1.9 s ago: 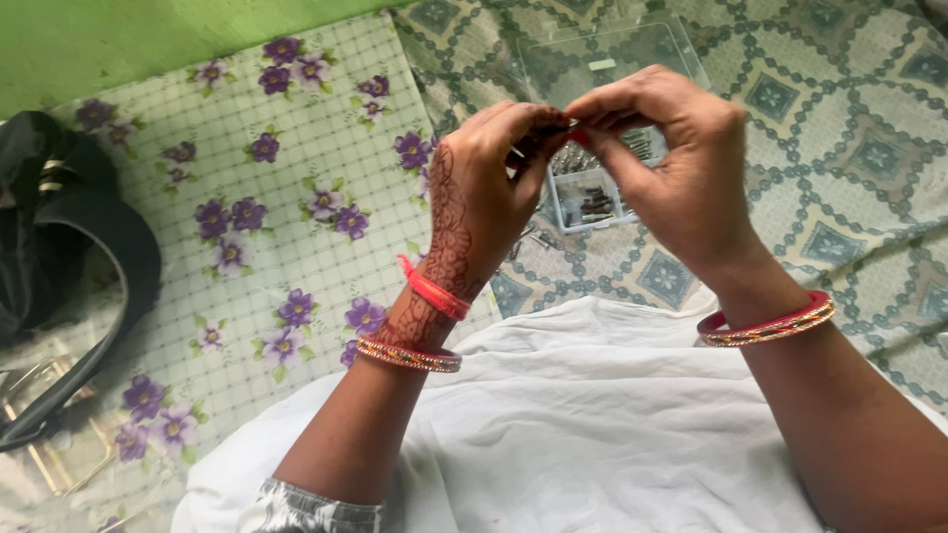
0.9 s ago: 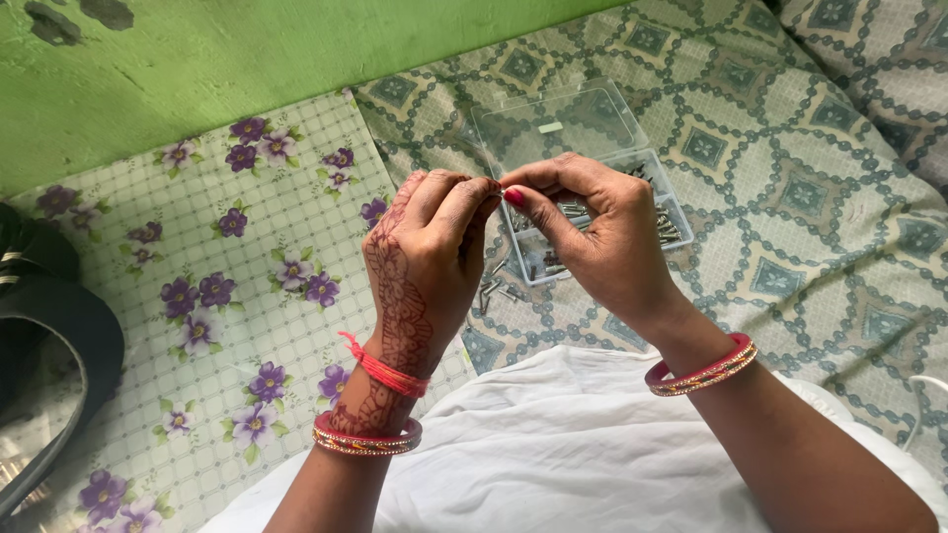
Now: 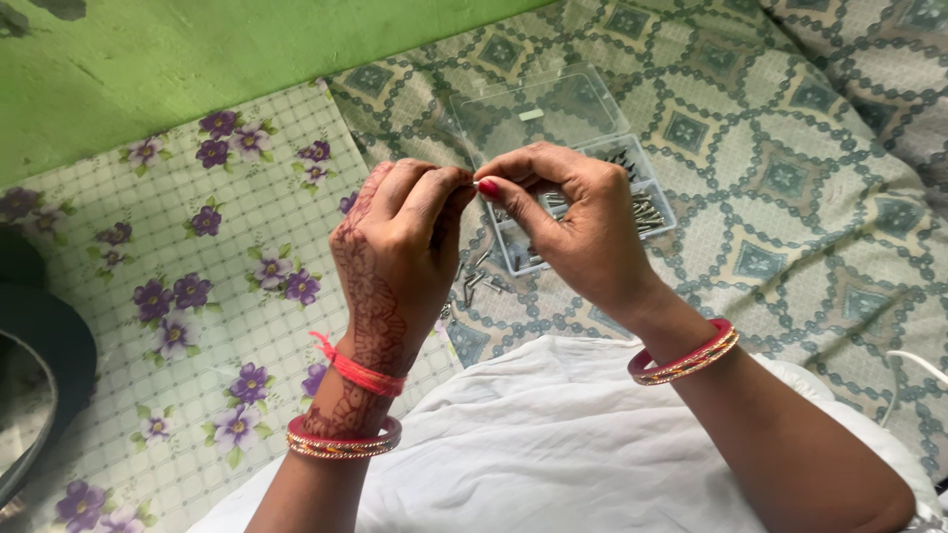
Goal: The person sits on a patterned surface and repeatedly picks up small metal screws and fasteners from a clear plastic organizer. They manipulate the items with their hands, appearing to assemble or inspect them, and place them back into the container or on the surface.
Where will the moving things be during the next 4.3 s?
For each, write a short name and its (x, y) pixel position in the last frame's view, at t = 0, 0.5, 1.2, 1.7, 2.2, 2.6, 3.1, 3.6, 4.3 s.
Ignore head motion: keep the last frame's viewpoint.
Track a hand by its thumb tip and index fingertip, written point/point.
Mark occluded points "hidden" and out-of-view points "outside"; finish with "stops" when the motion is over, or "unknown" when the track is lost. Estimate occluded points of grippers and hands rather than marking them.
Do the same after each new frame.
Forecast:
left hand: (468, 187)/(460, 180) (469, 188)/(461, 177) (467, 188)/(455, 185) (467, 187)/(455, 184) (466, 190)/(457, 187) (422, 216)/(413, 211) (409, 281)/(398, 269) (406, 285)/(392, 276) (417, 292)/(411, 285)
right hand: (488, 189)/(481, 173) (488, 187)/(481, 173) (487, 191)/(483, 174) (486, 191)/(479, 169) (485, 194)/(477, 181) (614, 116)/(605, 114) (594, 180)/(587, 175) (594, 175)/(583, 167) (517, 234)/(506, 219)

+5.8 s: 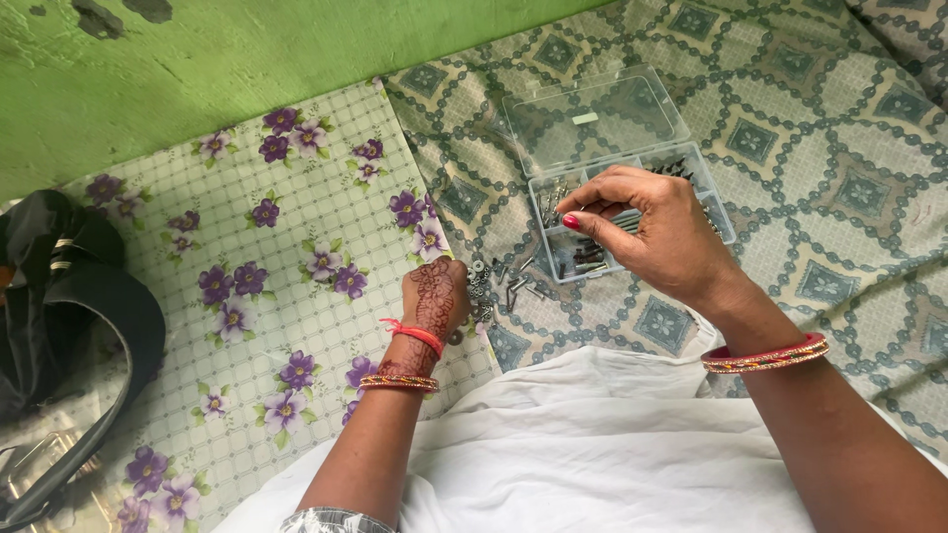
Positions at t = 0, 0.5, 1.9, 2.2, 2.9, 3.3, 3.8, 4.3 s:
small silver screw: (557, 215) (565, 211) (541, 198) (541, 192) stops
left hand: (459, 292)/(457, 286) (463, 278)/(460, 274) (532, 200)/(527, 199) (534, 200)/(527, 194) stops
right hand: (572, 224)/(564, 213) (578, 219)/(572, 209) (556, 201)/(551, 187) (557, 195)/(552, 182) (563, 199)/(554, 188) (564, 194)/(558, 182) (565, 193)/(557, 182) (557, 190)/(554, 180)

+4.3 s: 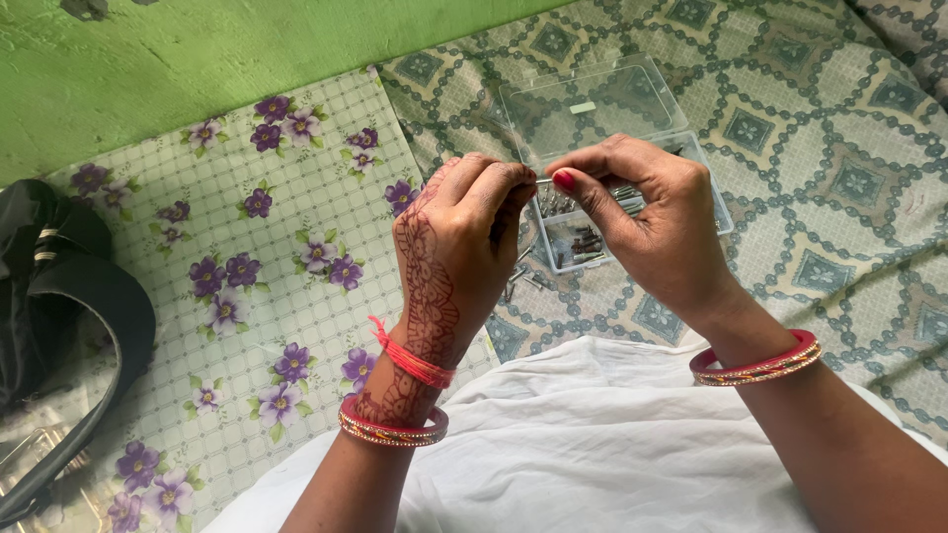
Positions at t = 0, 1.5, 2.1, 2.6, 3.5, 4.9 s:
small silver screw: (544, 181) (711, 89) (637, 173) hidden hidden hidden
small silver screw: hidden hidden hidden hidden (614, 126) (540, 215)
left hand: (530, 187)/(525, 179) (502, 225)/(493, 218) (464, 286)/(456, 257) (463, 288)/(453, 265) (466, 277)/(467, 268) (531, 226)/(525, 223)
right hand: (559, 181)/(555, 170) (727, 85)/(727, 93) (646, 176)/(643, 169) (629, 172)/(624, 167) (624, 131)/(614, 121) (556, 221)/(547, 207)

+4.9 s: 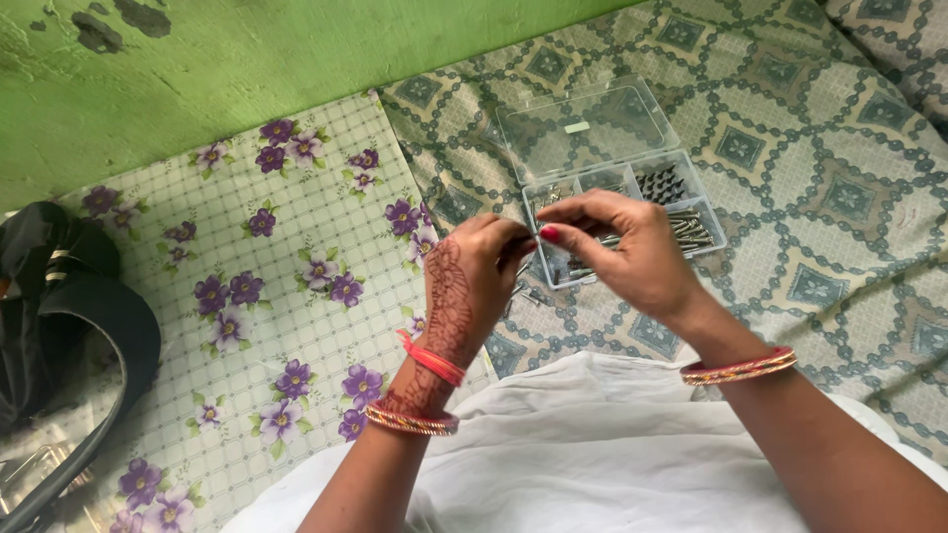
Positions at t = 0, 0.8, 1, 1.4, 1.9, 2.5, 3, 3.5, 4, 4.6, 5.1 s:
left hand: (528, 242)/(523, 239) (536, 232)/(534, 228) (535, 232)/(530, 232) (539, 232)/(529, 232) (537, 229)/(524, 231) (535, 230)/(525, 234) (533, 229)/(525, 230) (511, 233)/(502, 217) (466, 278)/(454, 274) stops
right hand: (552, 237)/(542, 224) (560, 232)/(553, 217) (554, 235)/(545, 222) (554, 232)/(548, 213) (562, 226)/(555, 211) (560, 227)/(547, 219) (552, 234)/(543, 218) (647, 157)/(643, 152) (625, 184)/(621, 175) (590, 239)/(573, 236) (579, 261)/(555, 267)

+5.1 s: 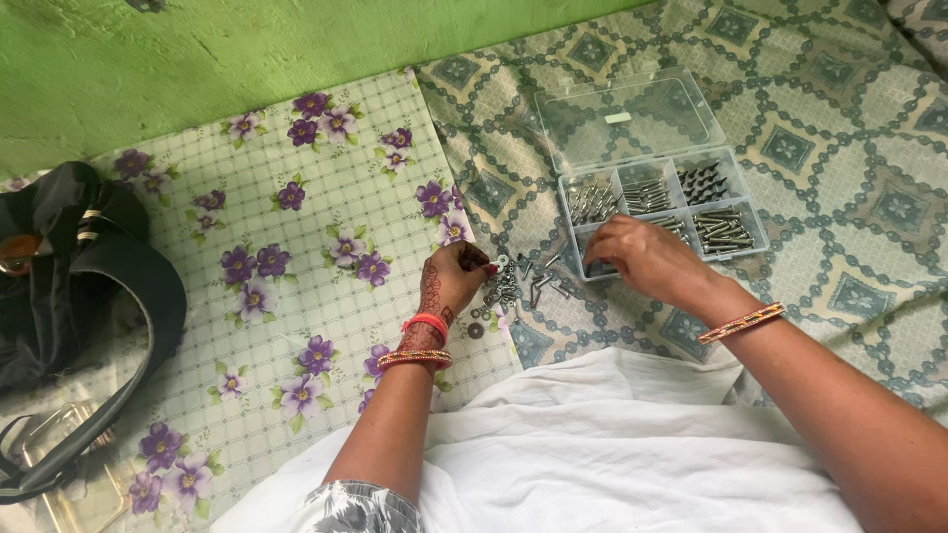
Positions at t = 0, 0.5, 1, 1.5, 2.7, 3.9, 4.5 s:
right hand: (613, 257)/(589, 262) (625, 241)/(601, 249) (618, 256)/(587, 250) (598, 266)/(587, 255) (583, 256)/(583, 248) stops

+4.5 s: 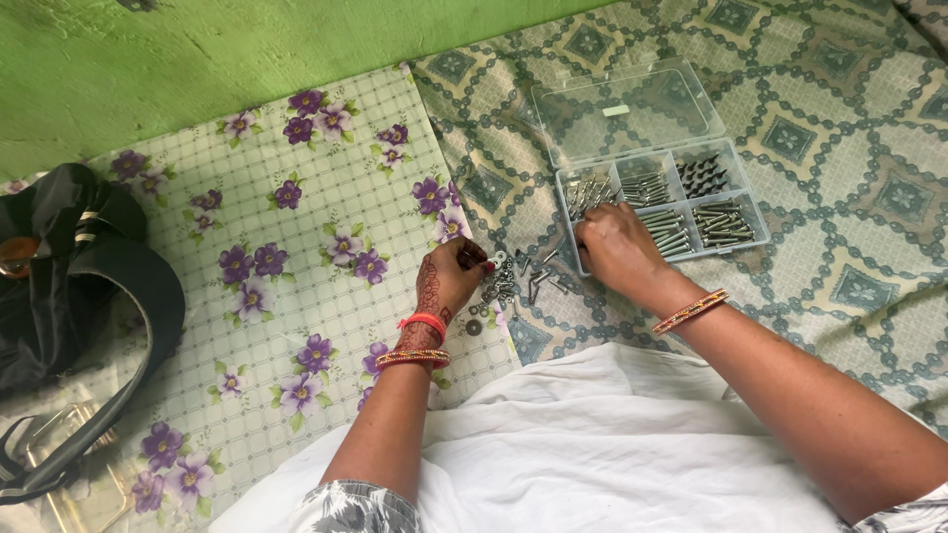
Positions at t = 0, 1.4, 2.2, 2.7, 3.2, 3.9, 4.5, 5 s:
small silver screw: hidden hidden hidden (600, 251) (545, 287) (583, 197) (583, 198) (579, 205)
left hand: (490, 268)/(481, 260) (490, 269)/(480, 261) (488, 273)/(488, 266) (518, 274)/(520, 266) (522, 280)/(522, 274) (577, 208)/(577, 199) (569, 206)/(571, 197) (567, 207)/(566, 200)
right hand: (584, 249)/(584, 246) (618, 241)/(618, 236) (604, 238)/(602, 228) (604, 263)/(601, 248) (551, 297)/(552, 279) (602, 200)/(589, 194) (597, 207)/(587, 196) (591, 213)/(584, 203)

